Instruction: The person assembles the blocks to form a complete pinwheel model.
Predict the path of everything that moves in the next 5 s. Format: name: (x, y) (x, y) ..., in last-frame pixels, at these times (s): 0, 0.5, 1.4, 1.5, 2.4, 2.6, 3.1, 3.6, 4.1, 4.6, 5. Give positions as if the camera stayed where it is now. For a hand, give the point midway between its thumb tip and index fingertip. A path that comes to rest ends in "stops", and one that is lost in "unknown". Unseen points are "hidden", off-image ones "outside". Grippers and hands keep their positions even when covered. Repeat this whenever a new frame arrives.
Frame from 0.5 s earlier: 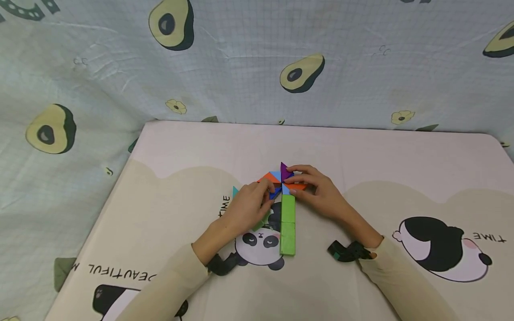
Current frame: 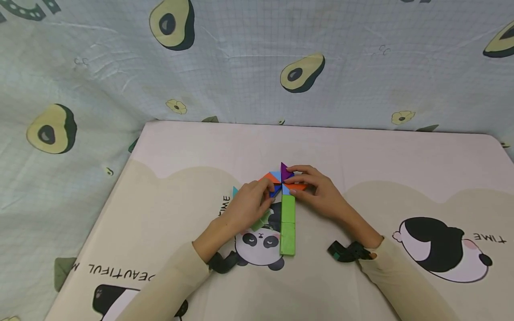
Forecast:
teal triangle block: (235, 192) (235, 192) (235, 192) (235, 192) (235, 192) (235, 192) (237, 196) (240, 201) stops
left hand: (270, 196) (270, 194) (270, 193) (270, 193) (252, 189) (238, 189) (238, 197) (246, 206) (243, 204) stops

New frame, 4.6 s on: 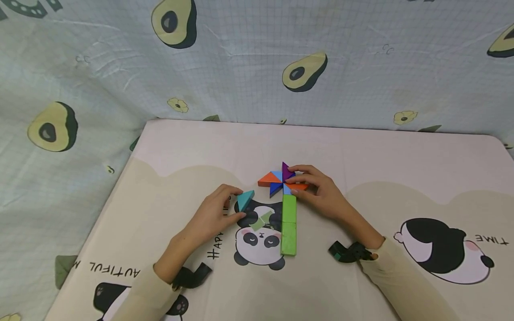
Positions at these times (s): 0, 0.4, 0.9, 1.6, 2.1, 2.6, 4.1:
teal triangle block: (244, 200) (245, 200) (263, 200) (272, 208) (273, 204) (275, 201) (278, 198)
left hand: (241, 204) (242, 206) (261, 206) (268, 214) (271, 209) (273, 205) (270, 199)

